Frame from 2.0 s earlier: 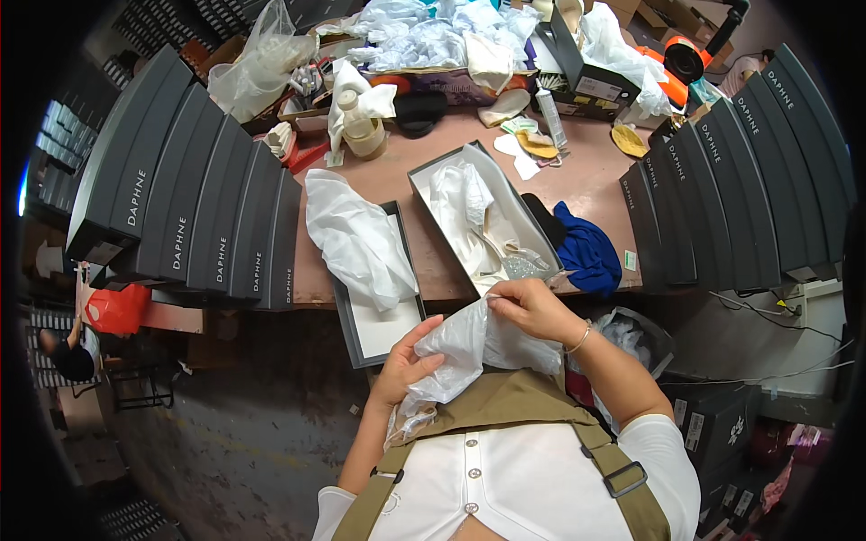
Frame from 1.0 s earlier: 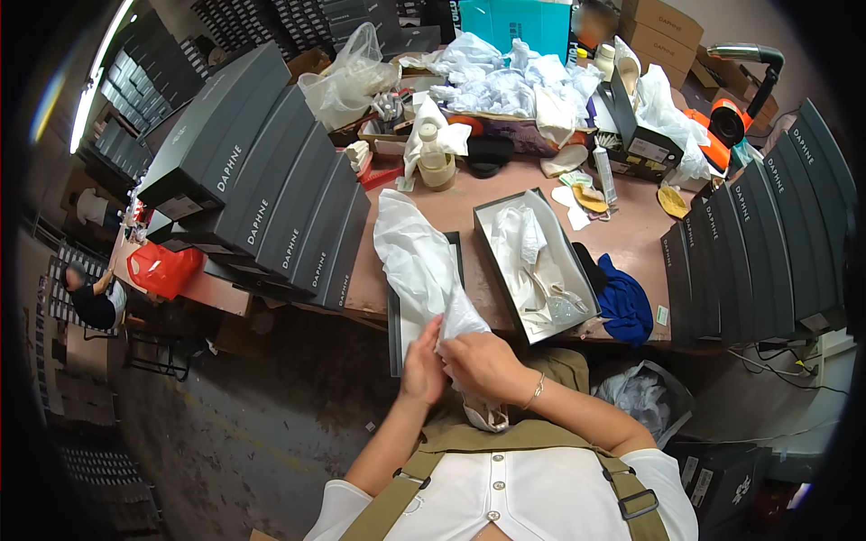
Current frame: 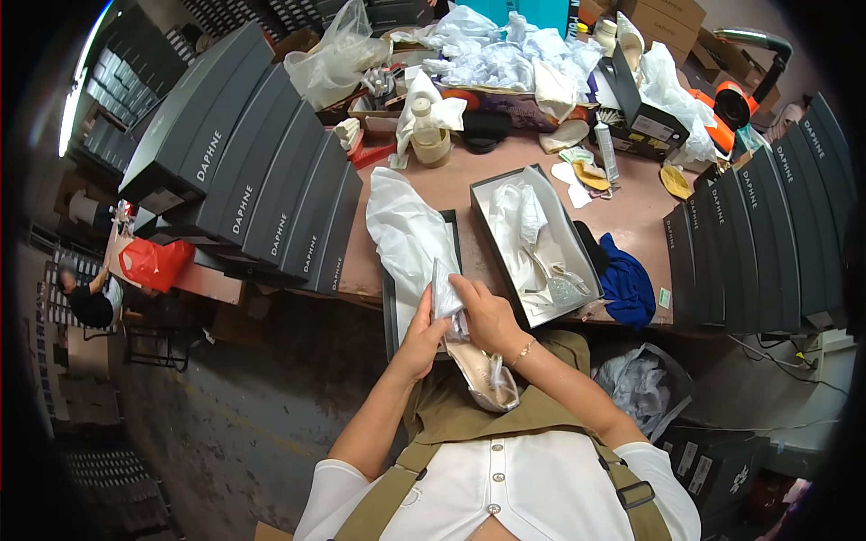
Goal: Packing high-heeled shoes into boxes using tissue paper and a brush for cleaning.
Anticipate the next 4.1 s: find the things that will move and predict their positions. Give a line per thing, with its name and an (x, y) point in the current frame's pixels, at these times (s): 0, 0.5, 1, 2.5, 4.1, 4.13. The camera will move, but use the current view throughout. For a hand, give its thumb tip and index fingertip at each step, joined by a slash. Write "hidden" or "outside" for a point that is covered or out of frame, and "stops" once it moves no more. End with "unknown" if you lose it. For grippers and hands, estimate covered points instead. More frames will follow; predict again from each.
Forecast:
silver glitter high-heeled shoe: (471, 352) (475, 352) (480, 354) (433, 289) (409, 210) (407, 203)
silver glitter high-heeled shoe: (544, 260) (544, 260) (544, 260) (536, 253) (521, 243) (520, 244)
white tissue paper sheet: (449, 300) (463, 293) (471, 296) (449, 313) hidden hidden
left hand: (450, 325)/(438, 284) (460, 320)/(451, 287) (467, 313)/(466, 287) (430, 304)/(442, 281) (417, 254)/(415, 231) (417, 243)/(415, 223)
right hand: (467, 313)/(456, 280) (492, 323)/(486, 281) (496, 330)/(492, 287) (546, 293)/(550, 285) (549, 267)/(527, 236) (547, 267)/(525, 235)

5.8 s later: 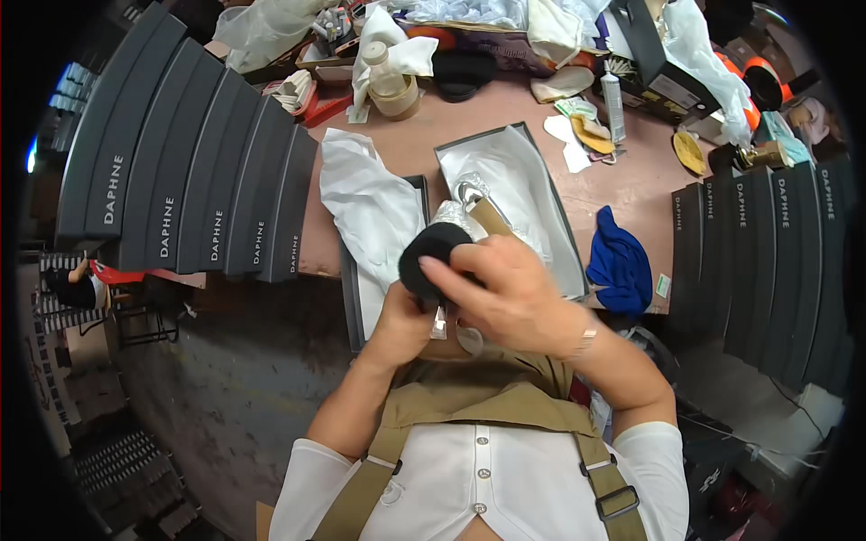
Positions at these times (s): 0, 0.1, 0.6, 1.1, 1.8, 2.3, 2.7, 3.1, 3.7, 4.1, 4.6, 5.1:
silver glitter high-heeled shoe: (451, 277) (435, 304) (382, 307) (404, 242) stops
silver glitter high-heeled shoe: (484, 214) (484, 214) (484, 214) (497, 218) (463, 333) (461, 274) (465, 290) (512, 322) (627, 276) (628, 269) (554, 328) (511, 290)
white fabric shoe bag: (521, 210) (521, 210) (521, 210) (521, 210) (521, 210) (521, 210) (521, 210) (521, 210) (508, 232) (379, 87) (498, 201) (504, 244)
black cleaning sponge: (433, 260) (431, 284) (436, 317) (512, 226) (463, 247) (442, 289) (550, 213) (617, 177) stops
left hand: (460, 297)/(456, 271) (449, 327)/(443, 292) (405, 314)/(391, 285) (462, 268)/(459, 250) (477, 319)/(476, 273) (461, 331)/(461, 303) (462, 336)/(462, 324) (485, 313)/(491, 305) (487, 167)/(484, 164) (254, 21)/(276, 47) (492, 234)/(526, 205) (474, 344)/(519, 332)
right hand: (505, 273)/(474, 235) (453, 326)/(425, 294) (457, 350)/(436, 322) (508, 229)/(506, 215) (483, 308)/(459, 279) (486, 340)/(454, 323) (565, 247)/(561, 219) (533, 337)/(500, 284) (661, 350)/(611, 292) (659, 336)/(607, 285) (605, 378)/(566, 332) (566, 299)/(529, 281)

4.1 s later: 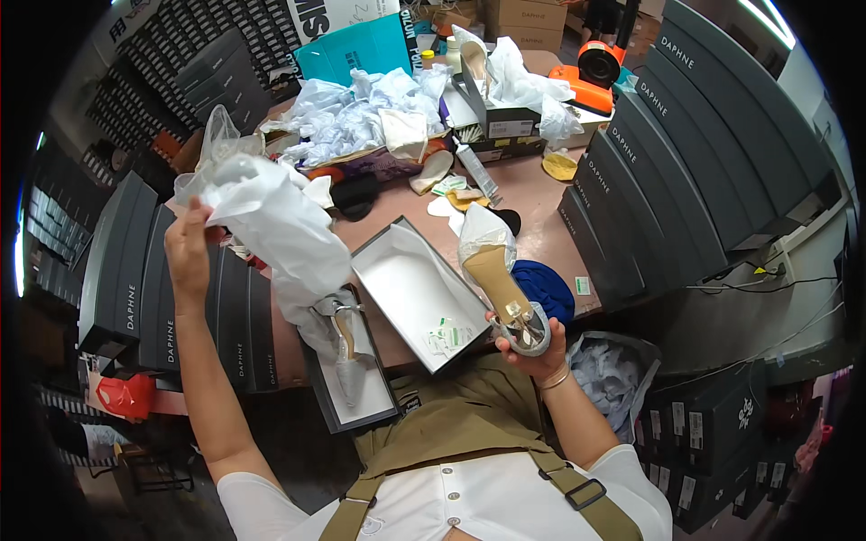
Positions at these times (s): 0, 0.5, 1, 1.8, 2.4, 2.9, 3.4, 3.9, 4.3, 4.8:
silver glitter high-heeled shoe: (348, 348) (348, 348) (348, 348) (348, 348) (388, 386) (434, 376) (398, 314) (423, 313) (408, 309) (409, 300)
silver glitter high-heeled shoe: (501, 281) (454, 348) (411, 333) hidden hidden hidden hidden hidden hidden hidden
white fabric shoe bag: (309, 311) (309, 311) (309, 311) (309, 311) (309, 311) (332, 315) (314, 247) (364, 302) (375, 299) (409, 315)
white fabric shoe bag: (275, 227) (372, 274) (377, 296) (569, 259) (517, 262) stops
white tissue paper sheet: (355, 381) (355, 381) (355, 381) (355, 381) (363, 412) (388, 351) (344, 281) hidden hidden hidden
left hand: (204, 201)/(219, 214) (383, 300)/(392, 270) (386, 373)/(402, 348) (416, 365)/(372, 328) (368, 434)/(362, 392) (292, 264)/(295, 266) (277, 278)/(268, 266) (308, 320)/(309, 301) (418, 375)/(428, 351) (481, 417)/(494, 394)
right hand: (561, 317)/(497, 304) (513, 368)/(477, 352) (449, 322)/(425, 324) (530, 297)/(526, 280) (421, 356)/(392, 352) (505, 393)/(472, 376) (500, 308)/(412, 305) (493, 298)/(443, 308) (452, 328)/(425, 318) (448, 303)/(411, 291)

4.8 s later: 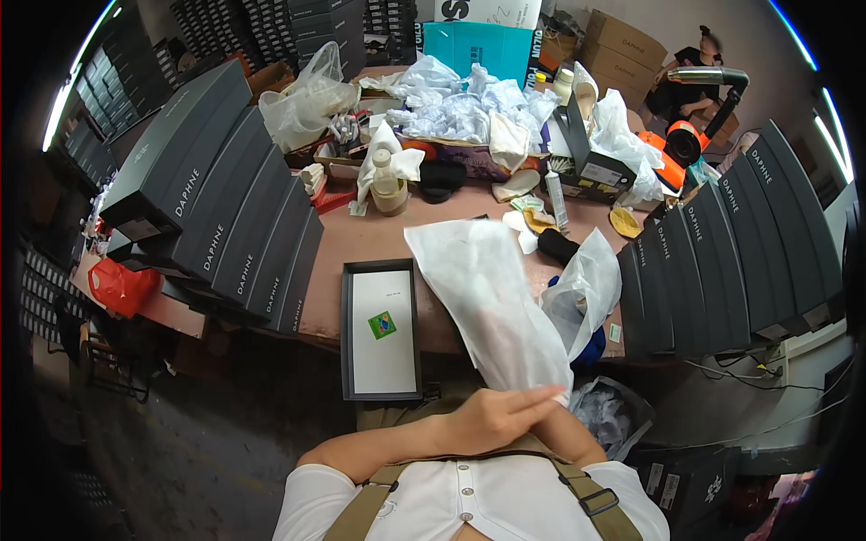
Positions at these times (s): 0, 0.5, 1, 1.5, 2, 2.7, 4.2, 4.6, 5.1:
silver glitter high-heeled shoe: (487, 291) (413, 317) (511, 269) (499, 292) (509, 297) hidden hidden hidden hidden
gray shoebox base: (484, 277) (484, 277) (484, 277) (484, 277) (484, 277) (484, 277) (472, 294) (485, 295) hidden
gray Daphne shoebox lid: (380, 329) (380, 329) (380, 329) (380, 329) (380, 329) (380, 329) (459, 285) (468, 277) hidden
white fabric shoe bag: (487, 304) (404, 317) (499, 272) (483, 301) (485, 307) (460, 268) hidden hidden hidden
white fabric shoe bag: (585, 291) (585, 291) (585, 291) (585, 291) (585, 297) (563, 316) hidden hidden hidden
left hand: (528, 416)/(551, 396) (354, 322)/(358, 307) (469, 355)/(464, 332) (478, 300)/(495, 277) (498, 304)/(502, 288) (523, 308)/(520, 248) (434, 301)/(428, 291) (430, 293)/(457, 284) unknown
right hand: (528, 304)/(492, 284) (405, 385)/(407, 333) (489, 297)/(496, 268) (513, 315)/(518, 304) (592, 290)/(590, 284) (649, 362)/(619, 313) (481, 268)/(497, 276) (498, 307)/(517, 263) unknown

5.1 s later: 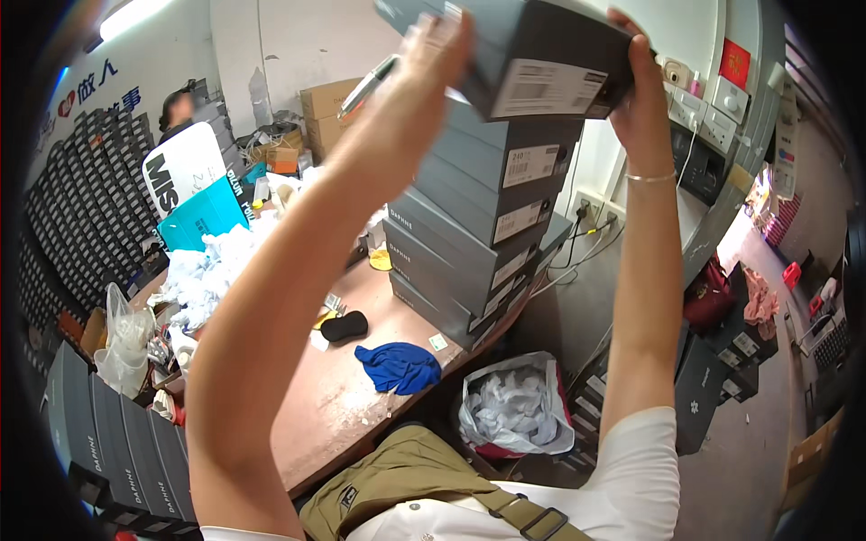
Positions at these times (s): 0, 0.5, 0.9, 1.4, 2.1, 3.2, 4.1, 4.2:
gray shoebox base: (528, 61) (476, 82) (502, 74) (587, 143) hidden hidden hidden hidden
gray Daphne shoebox lid: (487, 20) (472, 48) (533, 74) (591, 132) hidden hidden hidden hidden
gray shoebox base: (78, 426) (78, 426) (78, 426) (78, 426) (78, 426) (287, 442) (290, 413) (290, 413)
gray Daphne shoebox lid: hidden hidden hidden hidden hidden (284, 438) (245, 464) (250, 476)
left hand: (463, 43)/(447, 26) (404, 383)/(413, 306) (356, 367)/(352, 317) (325, 373)/(325, 342) (351, 479)/(335, 458) (290, 476)/(292, 469) (248, 484)/(220, 464) (247, 489)/(224, 472)
right hand: (645, 39)/(605, 19) (517, 106)/(559, 27) (557, 110)/(569, 27) (600, 201)/(640, 168) (142, 477)/(115, 479) (320, 435)/(324, 412) (287, 484)/(276, 465) (302, 425)/(289, 417)

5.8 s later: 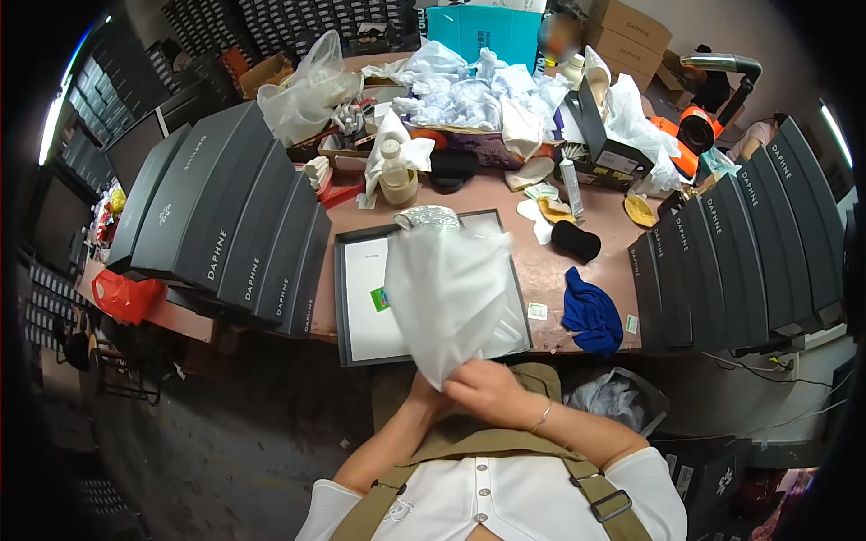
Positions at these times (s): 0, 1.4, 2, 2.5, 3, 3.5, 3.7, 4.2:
silver glitter high-heeled shoe: (433, 270) (446, 361) (465, 353) (482, 375) (519, 370) (516, 361) (510, 347) (470, 344)
white fabric shoe bag: (449, 300) (388, 269) stops
white tissue paper sheet: hidden (434, 304) (542, 298) (526, 328) (600, 411) hidden hidden hidden
left hand: (431, 335)/(459, 322) (412, 336)/(445, 331) (464, 304)/(484, 317) (487, 361)/(513, 378) (514, 362)/(532, 365) (507, 335)/(522, 337) (469, 319)/(509, 329) (431, 358)/(446, 331)
right hand: (462, 392)/(453, 383) (444, 341)/(434, 329) (551, 317)/(546, 307) (558, 331)/(554, 329) (605, 411)/(606, 415) (595, 399)/(592, 397) (564, 375)/(553, 347) (433, 348)/(445, 304)

